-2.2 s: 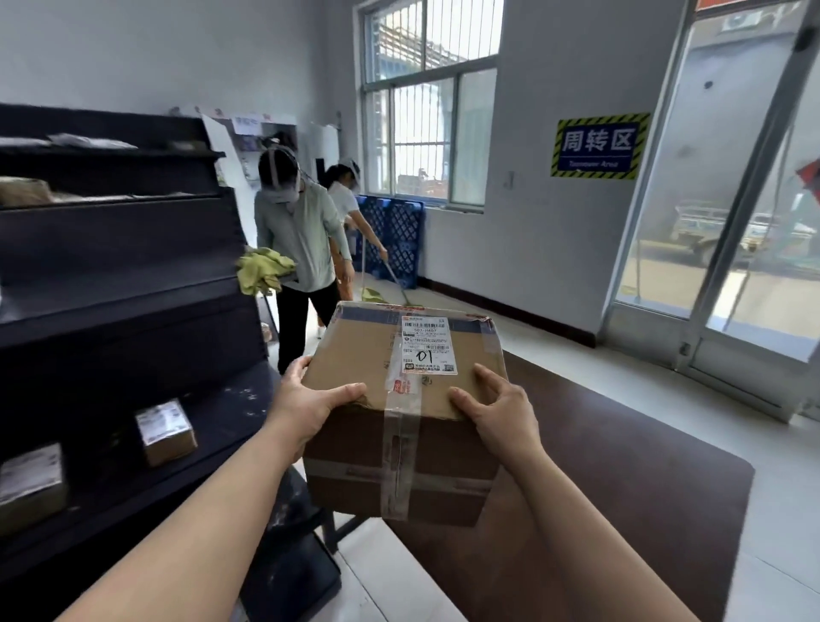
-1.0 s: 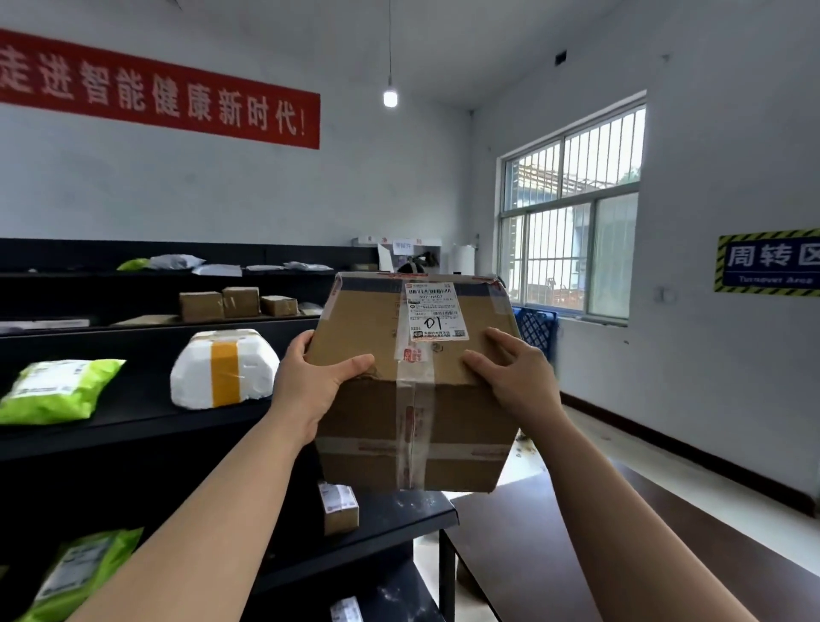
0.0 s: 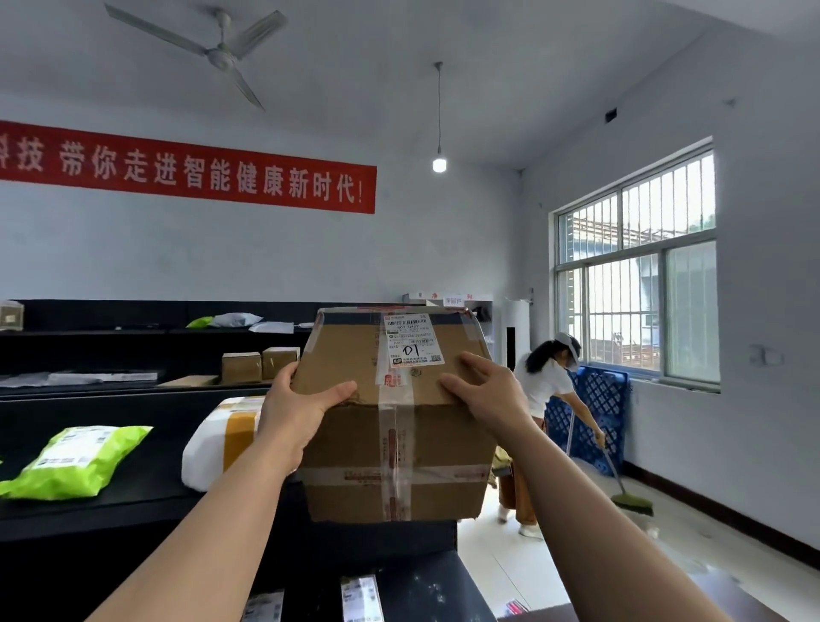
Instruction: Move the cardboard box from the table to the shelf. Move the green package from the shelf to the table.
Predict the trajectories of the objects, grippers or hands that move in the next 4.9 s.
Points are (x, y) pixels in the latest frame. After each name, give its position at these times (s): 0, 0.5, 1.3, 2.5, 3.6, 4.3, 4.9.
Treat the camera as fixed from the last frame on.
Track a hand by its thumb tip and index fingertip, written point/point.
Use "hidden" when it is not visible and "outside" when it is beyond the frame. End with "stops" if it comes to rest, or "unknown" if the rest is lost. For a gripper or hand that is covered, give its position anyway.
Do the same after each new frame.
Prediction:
large taped cardboard box: (397, 413) (395, 414) (393, 419) (390, 402) (388, 389) stops
left hand: (356, 378)/(301, 358) (377, 358)/(322, 348) (385, 387)/(318, 348) (368, 429)/(331, 396) (336, 466)/(330, 460) outside outside
right hand: (440, 372)/(461, 348) (446, 353)/(457, 343) (437, 359)/(466, 330) (436, 430)/(450, 386) (406, 462)/(405, 449) (230, 611)/(234, 593) outside

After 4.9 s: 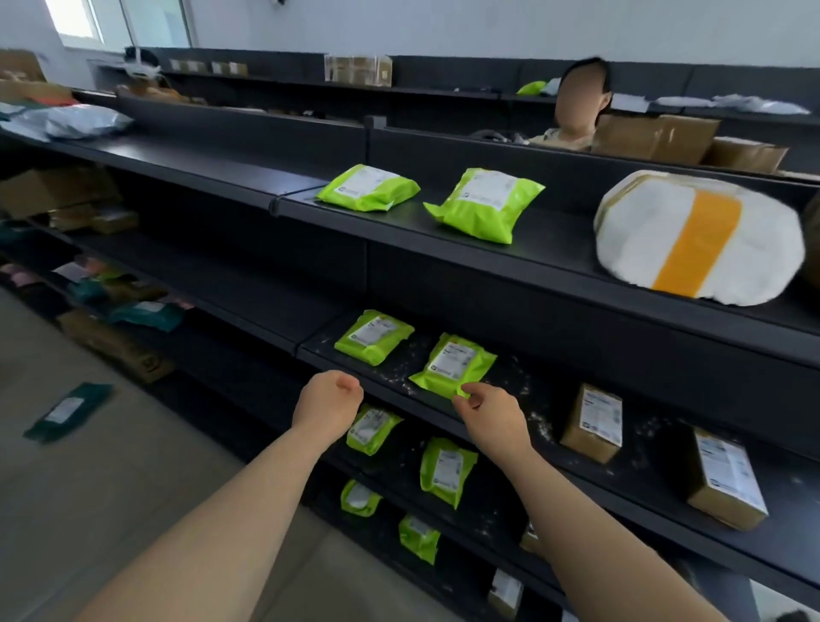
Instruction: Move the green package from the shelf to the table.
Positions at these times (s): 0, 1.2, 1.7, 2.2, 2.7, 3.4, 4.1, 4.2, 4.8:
green plastic package: (374, 336) (376, 330) (376, 336) (386, 334) (412, 344) (538, 447) outside outside outside
green plastic package: (452, 365) (458, 364) (461, 373) (458, 378) (483, 393) (630, 548) outside outside outside
left hand: (356, 383)/(363, 383) (373, 342)/(355, 325) (374, 354)/(351, 321) (374, 338)/(367, 322) (398, 344)/(398, 320) (513, 446)/(535, 421) outside outside outside
right hand: (456, 392)/(463, 384) (420, 359)/(451, 351) (421, 369)/(448, 355) (423, 372)/(458, 358) (443, 386)/(478, 373) (567, 521)/(627, 521) outside outside outside

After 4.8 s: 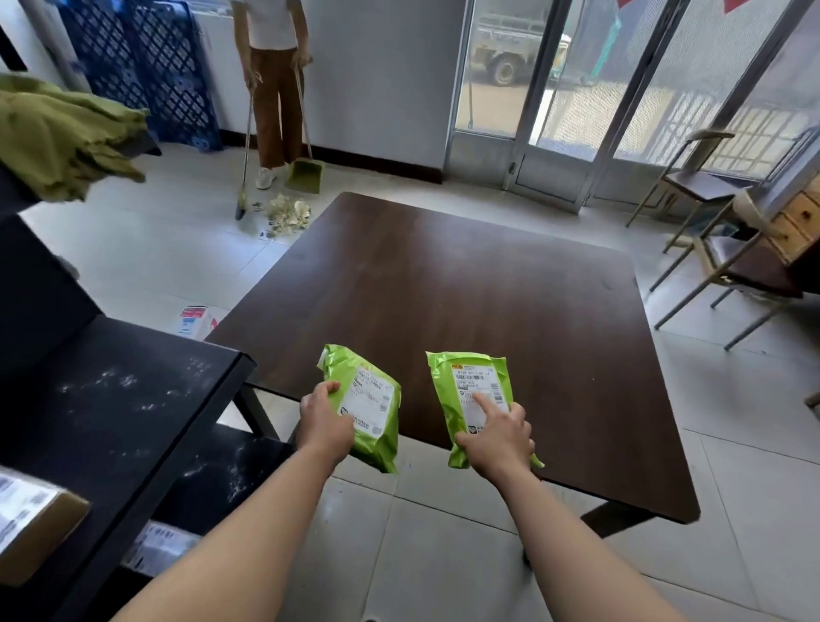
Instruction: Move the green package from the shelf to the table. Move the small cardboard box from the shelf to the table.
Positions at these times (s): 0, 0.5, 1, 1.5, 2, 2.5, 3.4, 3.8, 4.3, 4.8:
green plastic package: (363, 404) (361, 364) (367, 358) stops
green plastic package: (475, 403) (454, 369) (442, 345) (435, 341) stops
small labeled cardboard box: outside outside outside outside outside outside outside outside (77, 501) (354, 365)
small labeled cardboard box: (32, 523) (32, 523) (32, 523) (32, 523) (32, 523) (32, 523) outside (27, 489) (239, 399) (444, 334)
left hand: (345, 416)/(337, 383) (339, 372)/(336, 350) (343, 373)/(338, 362) (343, 361)/(332, 356) (199, 431)/(197, 422) outside outside outside (146, 515)/(61, 507) (383, 391)/(340, 369)
right hand: (459, 430)/(478, 390) (439, 383)/(451, 354) (431, 358)/(437, 336) (399, 346)/(399, 325) (268, 395)/(260, 366) (38, 548)/(22, 500) outside (26, 549)/outside (238, 448)/(232, 394) (443, 369)/(442, 329)

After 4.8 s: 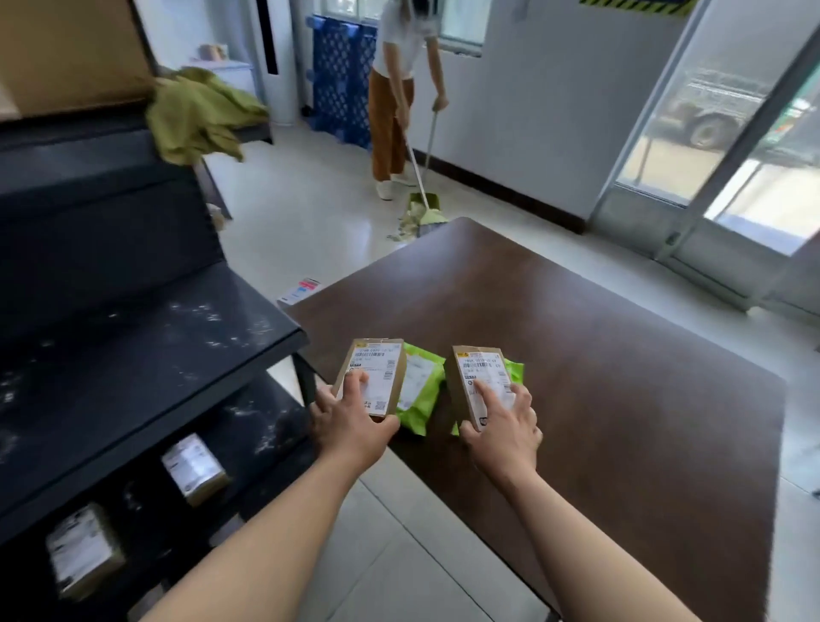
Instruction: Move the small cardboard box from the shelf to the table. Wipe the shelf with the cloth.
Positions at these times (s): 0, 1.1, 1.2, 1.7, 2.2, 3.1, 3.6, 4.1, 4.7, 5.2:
small labeled cardboard box: (372, 377) (575, 450) (575, 452) (589, 454) (589, 454) hidden hidden hidden hidden hidden
small labeled cardboard box: (482, 385) (647, 484) (645, 486) (658, 493) (658, 493) hidden hidden hidden hidden hidden
yellow-green cloth: (199, 114) (199, 114) (199, 114) (199, 114) (199, 114) (199, 114) (214, 113) (294, 348) (34, 611) outside
left hand: (391, 415)/(361, 376) (580, 495)/(556, 451) (578, 501)/(553, 453) (548, 436)/(540, 431) (413, 380)/(416, 378) (76, 197)/(26, 126) (90, 207)/(9, 133) (224, 373)/(187, 339) outside unknown
right hand: (464, 420)/(481, 378) (626, 514)/(641, 478) (623, 515)/(640, 480) (602, 457)/(599, 435) (459, 382)/(450, 372) (206, 167)/(182, 92) (264, 133)/(230, 120) (306, 310)/(281, 303) (43, 534)/(5, 573) outside

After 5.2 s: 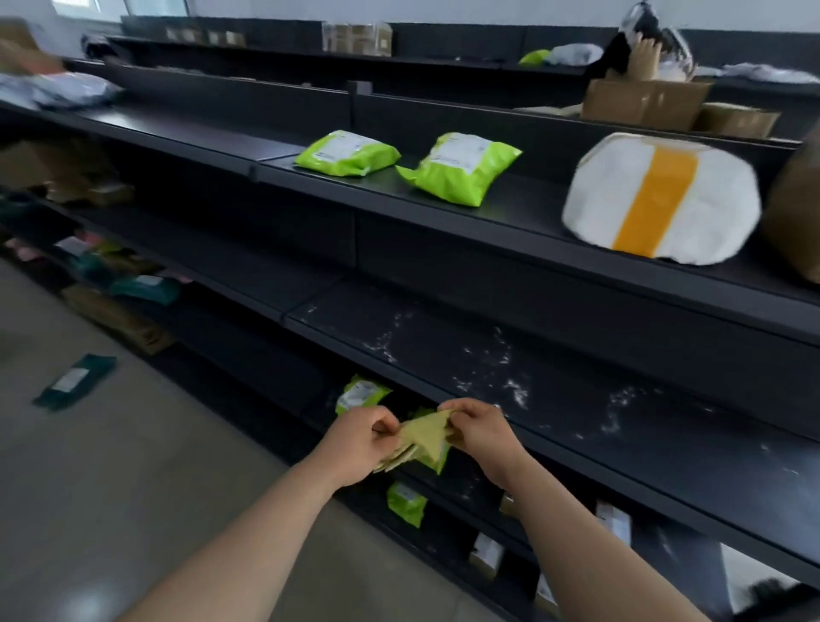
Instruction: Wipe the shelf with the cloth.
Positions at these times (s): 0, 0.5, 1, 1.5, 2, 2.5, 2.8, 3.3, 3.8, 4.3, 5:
yellow-green cloth: (420, 440) (354, 397) (353, 347) (338, 318) (342, 324) (328, 310) (312, 308) (349, 319) (339, 297) (355, 295) (403, 299)
left hand: (401, 439)/(401, 438) (325, 394)/(323, 364) (332, 329)/(332, 331) (316, 310)/(322, 304) (276, 307)/(287, 292) (261, 307)/(281, 295) (262, 309)/(281, 296) (289, 304)/(289, 293) (299, 299)/(303, 287) (312, 293)/(316, 281) (314, 295)/(319, 284)
right hand: (454, 419)/(436, 416) (376, 376)/(361, 365) (349, 331)/(356, 327) (353, 303)/(363, 295) (318, 312)/(344, 315) (308, 312)/(316, 297) (296, 324)/(297, 301) (336, 320)/(341, 307) (331, 305)/(326, 287) (339, 294)/(345, 285) (379, 306)/(396, 286)

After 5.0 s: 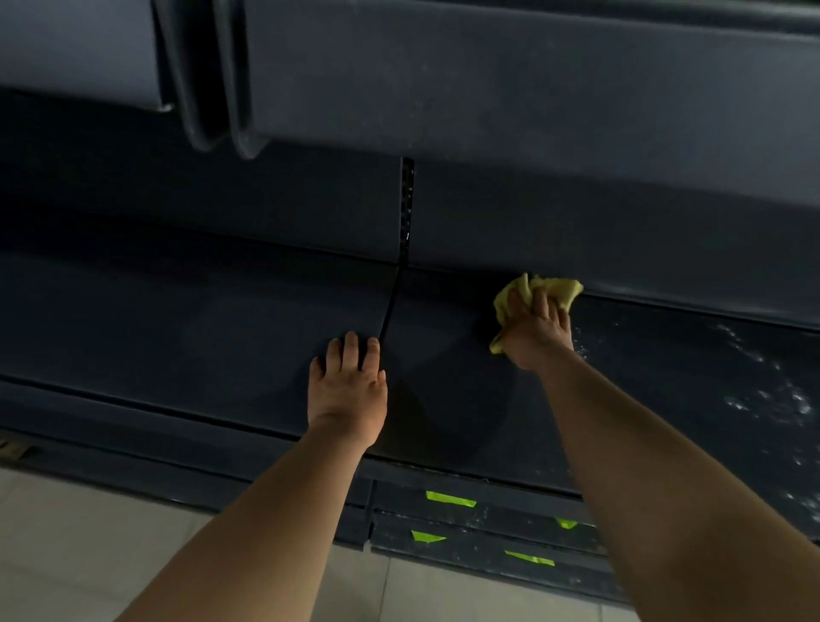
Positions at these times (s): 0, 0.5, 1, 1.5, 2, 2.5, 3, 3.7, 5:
yellow-green cloth: (532, 308) (500, 356) (506, 403) (509, 428) (699, 449) (600, 367) (570, 336) (691, 335) (693, 454)
left hand: (382, 367)/(371, 331) (408, 401)/(406, 353) (379, 420)/(372, 380) (407, 440)/(412, 393) (502, 430)/(499, 389) (510, 397)/(502, 361) (520, 379)/(509, 343) (540, 373)/(511, 338) (580, 459)/(545, 409)
right hand: (501, 338)/(515, 286) (477, 372)/(482, 334) (475, 419)/(485, 372) (488, 463)/(483, 406) (669, 462)/(667, 415) (597, 396)/(578, 348) (566, 371)/(539, 327) (662, 360)/(668, 318) (676, 482)/(663, 428)

